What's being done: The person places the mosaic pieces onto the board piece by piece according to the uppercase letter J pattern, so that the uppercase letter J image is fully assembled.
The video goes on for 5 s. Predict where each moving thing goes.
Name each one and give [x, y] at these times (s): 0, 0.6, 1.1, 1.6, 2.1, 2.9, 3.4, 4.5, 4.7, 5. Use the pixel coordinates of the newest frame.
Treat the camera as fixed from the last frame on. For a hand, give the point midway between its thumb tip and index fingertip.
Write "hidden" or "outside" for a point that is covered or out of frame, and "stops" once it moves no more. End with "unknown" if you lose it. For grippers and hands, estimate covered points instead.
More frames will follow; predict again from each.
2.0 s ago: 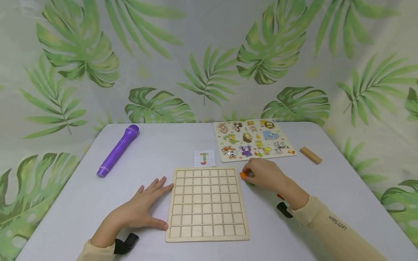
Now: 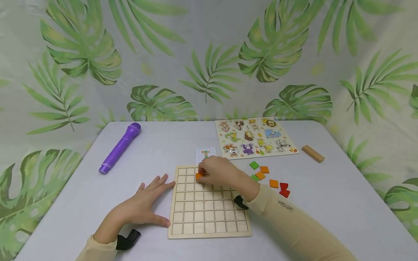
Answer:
right hand: [203, 178] [202, 178] [203, 179] [203, 179] [218, 172] [263, 167] [266, 171] [266, 171] [265, 170] [262, 169]

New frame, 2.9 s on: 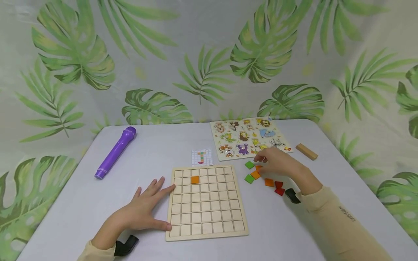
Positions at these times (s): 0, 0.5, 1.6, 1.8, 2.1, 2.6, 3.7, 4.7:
orange square tile: [259, 169] [260, 169] [260, 169] [259, 168] [255, 167] [239, 169] [215, 177] [212, 178]
right hand: [258, 166] [261, 170] [261, 170] [260, 169] [257, 168] [241, 170] [217, 178] [214, 179]

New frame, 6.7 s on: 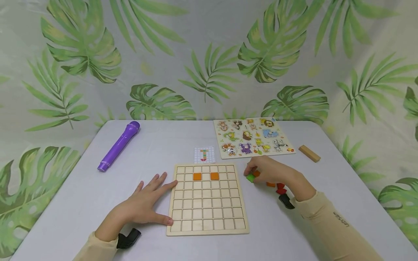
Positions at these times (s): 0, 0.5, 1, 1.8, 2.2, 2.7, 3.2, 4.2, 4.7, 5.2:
green square tile: [251, 178] [251, 177] [249, 177] [228, 172] [212, 174] [208, 175] stops
right hand: [251, 179] [251, 179] [250, 179] [228, 174] [214, 175] [209, 176] [208, 177] [221, 169] [253, 164] [253, 165]

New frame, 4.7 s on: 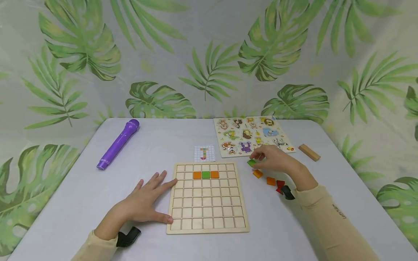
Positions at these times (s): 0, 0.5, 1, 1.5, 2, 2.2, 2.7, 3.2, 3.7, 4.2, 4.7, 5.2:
orange square tile: [257, 173] [257, 173] [257, 173] [257, 173] [259, 173] [258, 173] [254, 172] [246, 170] [234, 170] [223, 175] [212, 181] [208, 182]
right hand: [252, 163] [253, 164] [254, 165] [256, 168] [259, 174] [260, 174] [257, 173] [248, 172] [237, 171] [225, 176] [215, 181] [210, 183]

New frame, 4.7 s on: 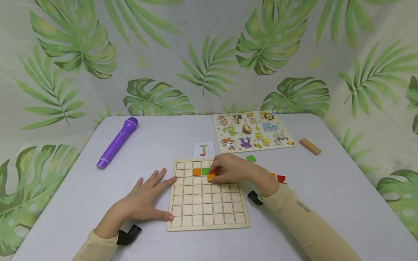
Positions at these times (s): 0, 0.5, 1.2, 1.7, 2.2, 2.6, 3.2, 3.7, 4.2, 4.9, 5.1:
green square tile: [251, 159] [251, 159] [251, 159] [251, 159] [251, 159] [251, 159] [251, 159] [251, 160] [251, 161] [245, 166] [241, 167]
right hand: [214, 178] [209, 180] [207, 180] [215, 174] [225, 170] [235, 166] [249, 161] [250, 161] [251, 161] [244, 166] [241, 168]

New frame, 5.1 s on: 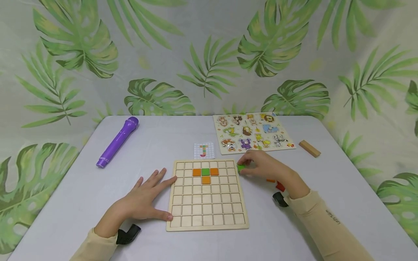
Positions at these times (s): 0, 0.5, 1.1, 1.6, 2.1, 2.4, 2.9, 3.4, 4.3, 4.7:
green square tile: [241, 168] [232, 174] [218, 184] [211, 188] [207, 188] stops
right hand: [241, 169] [232, 175] [218, 186] [211, 190] [208, 190] [206, 190] [207, 190] [207, 190] [252, 175] [265, 176]

